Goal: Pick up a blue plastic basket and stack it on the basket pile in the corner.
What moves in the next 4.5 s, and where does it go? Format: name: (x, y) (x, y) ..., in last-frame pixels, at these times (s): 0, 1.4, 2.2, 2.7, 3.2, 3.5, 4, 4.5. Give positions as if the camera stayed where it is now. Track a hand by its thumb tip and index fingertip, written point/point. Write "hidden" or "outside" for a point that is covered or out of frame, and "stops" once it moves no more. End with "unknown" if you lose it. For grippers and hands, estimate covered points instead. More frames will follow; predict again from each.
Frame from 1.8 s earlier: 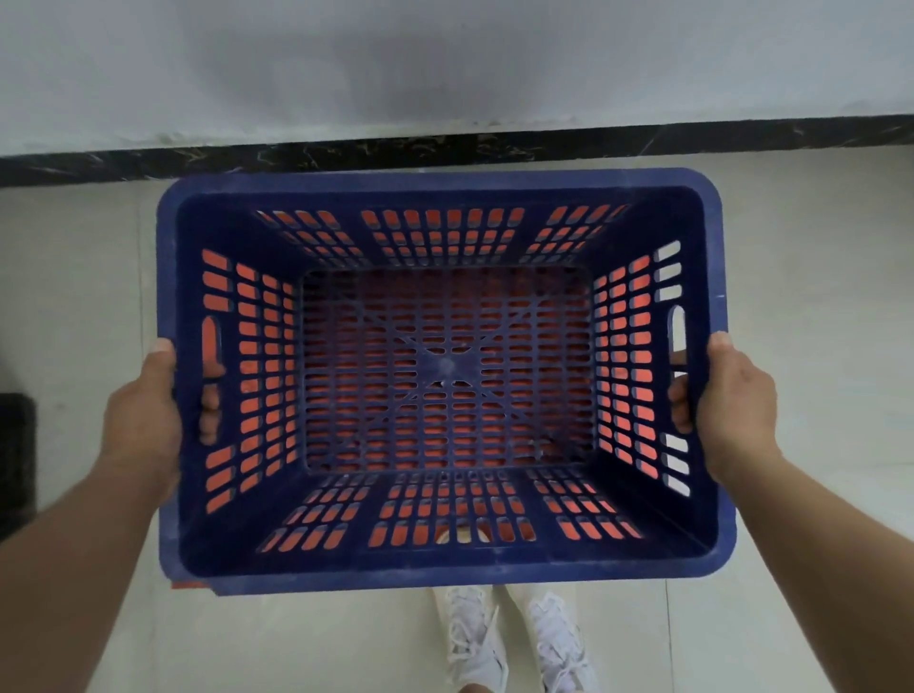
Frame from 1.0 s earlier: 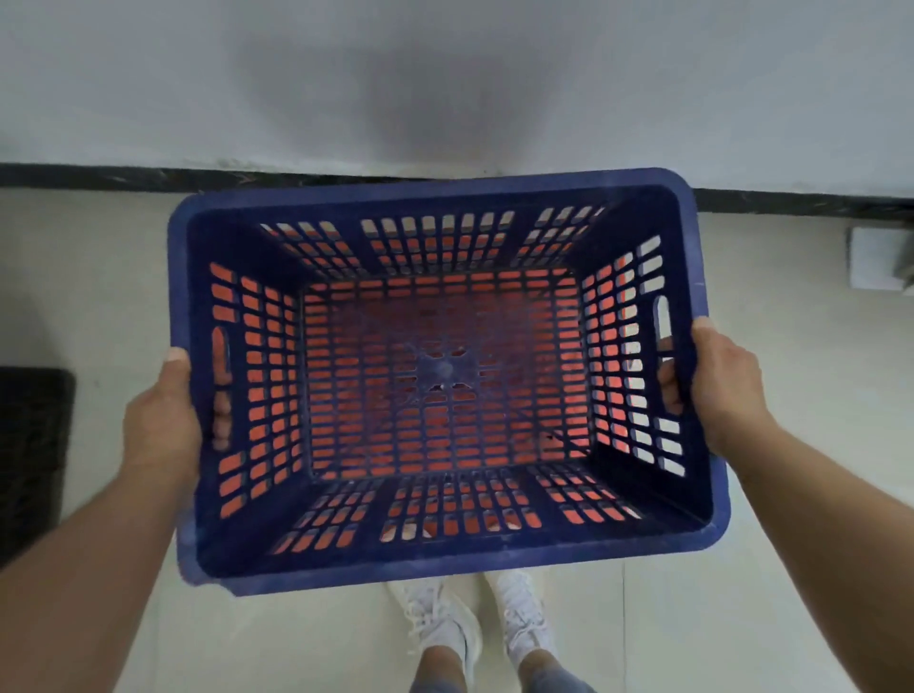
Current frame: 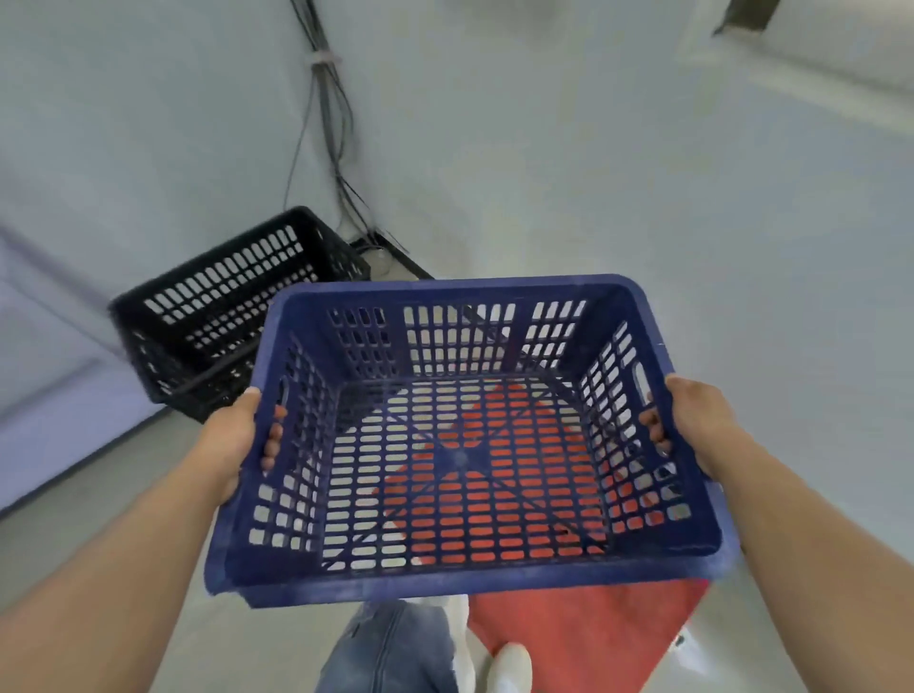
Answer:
blue plastic basket: (463, 446) (223, 252) (237, 264) (228, 272) (231, 270) (232, 267) (230, 271) (230, 275)
left hand: (258, 385)/(287, 416) outside outside/(27, 241) outside/(19, 248) outside/(23, 247) outside/(27, 238) outside/(20, 253) outside/(18, 257)
right hand: (667, 378)/(648, 396) (285, 81)/(294, 106) (281, 114)/(294, 138) (275, 123)/(289, 144) stops

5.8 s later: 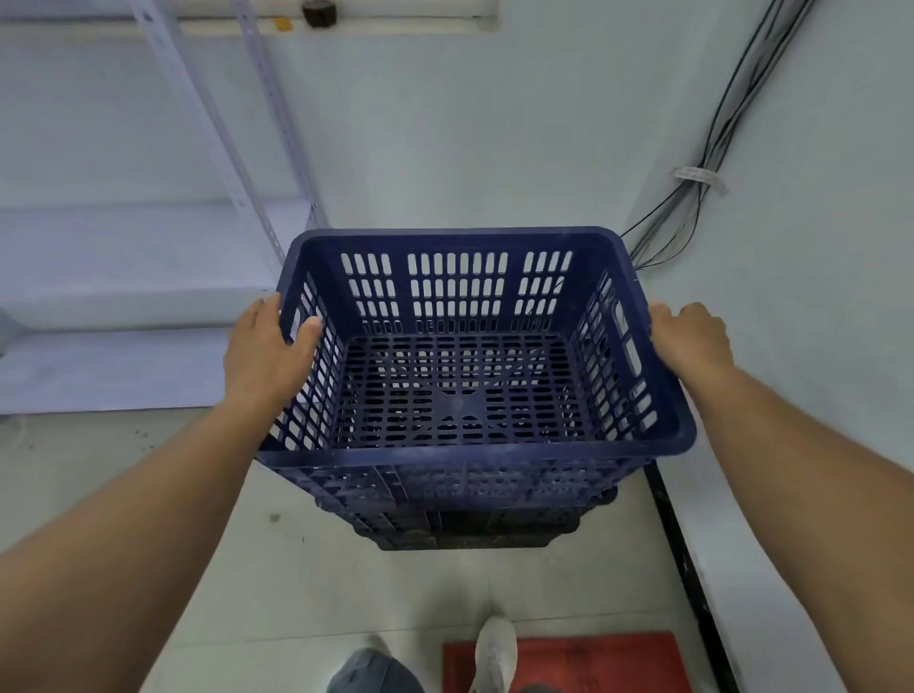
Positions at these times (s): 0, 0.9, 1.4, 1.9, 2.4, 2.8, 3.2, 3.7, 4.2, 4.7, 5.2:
left hand: (317, 314)/(297, 307) (284, 364)/(284, 327) (244, 515)/(265, 517) (296, 499)/(294, 493) (328, 491)/(337, 483) (329, 492)/(335, 479) (332, 491)/(339, 477) (328, 498)/(337, 493) (358, 575)/(358, 570) outside outside
right hand: (656, 301)/(679, 318) (652, 376)/(693, 372) (696, 477)/(714, 469) (638, 496)/(630, 500) (605, 496)/(600, 477) (607, 490)/(611, 478) (615, 502)/(618, 478) (587, 507)/(593, 483) (529, 583)/(559, 563) outside outside

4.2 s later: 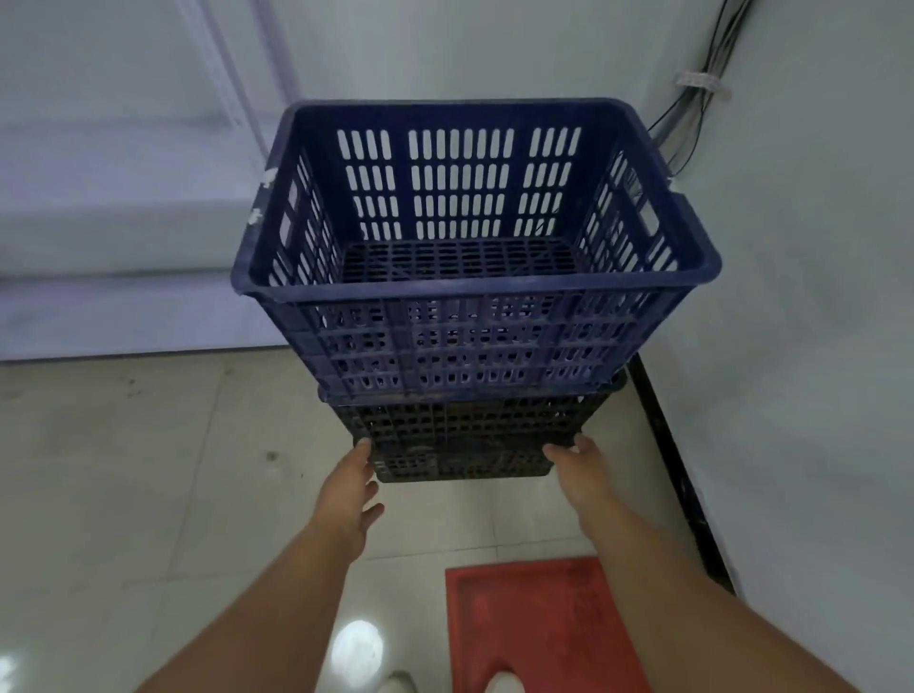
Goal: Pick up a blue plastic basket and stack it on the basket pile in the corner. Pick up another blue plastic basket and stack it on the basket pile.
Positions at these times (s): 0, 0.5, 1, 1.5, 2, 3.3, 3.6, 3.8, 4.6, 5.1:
left hand: (368, 438)/(366, 445) (414, 571)/(409, 545) outside unknown
right hand: (543, 446)/(571, 435) (600, 624)/(595, 604) outside unknown

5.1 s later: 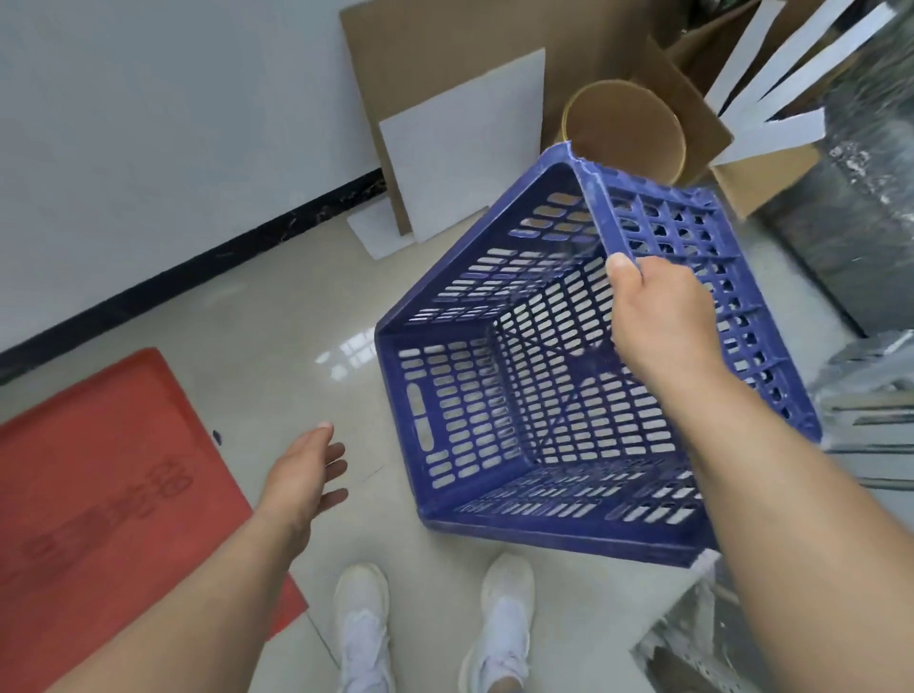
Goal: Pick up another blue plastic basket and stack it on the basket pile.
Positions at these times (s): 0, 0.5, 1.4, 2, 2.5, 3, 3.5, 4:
blue plastic basket with chipped rim: (586, 364) (409, 415) (135, 493) outside outside outside outside outside
left hand: (325, 423)/(332, 421) (167, 432)/(150, 429) outside outside outside outside outside outside
right hand: (624, 247)/(627, 302) (529, 302)/(512, 333) (275, 342)/(272, 360) (10, 451)/(38, 463) (16, 479)/(33, 515) (36, 490)/(35, 514) (42, 491)/(49, 510) outside

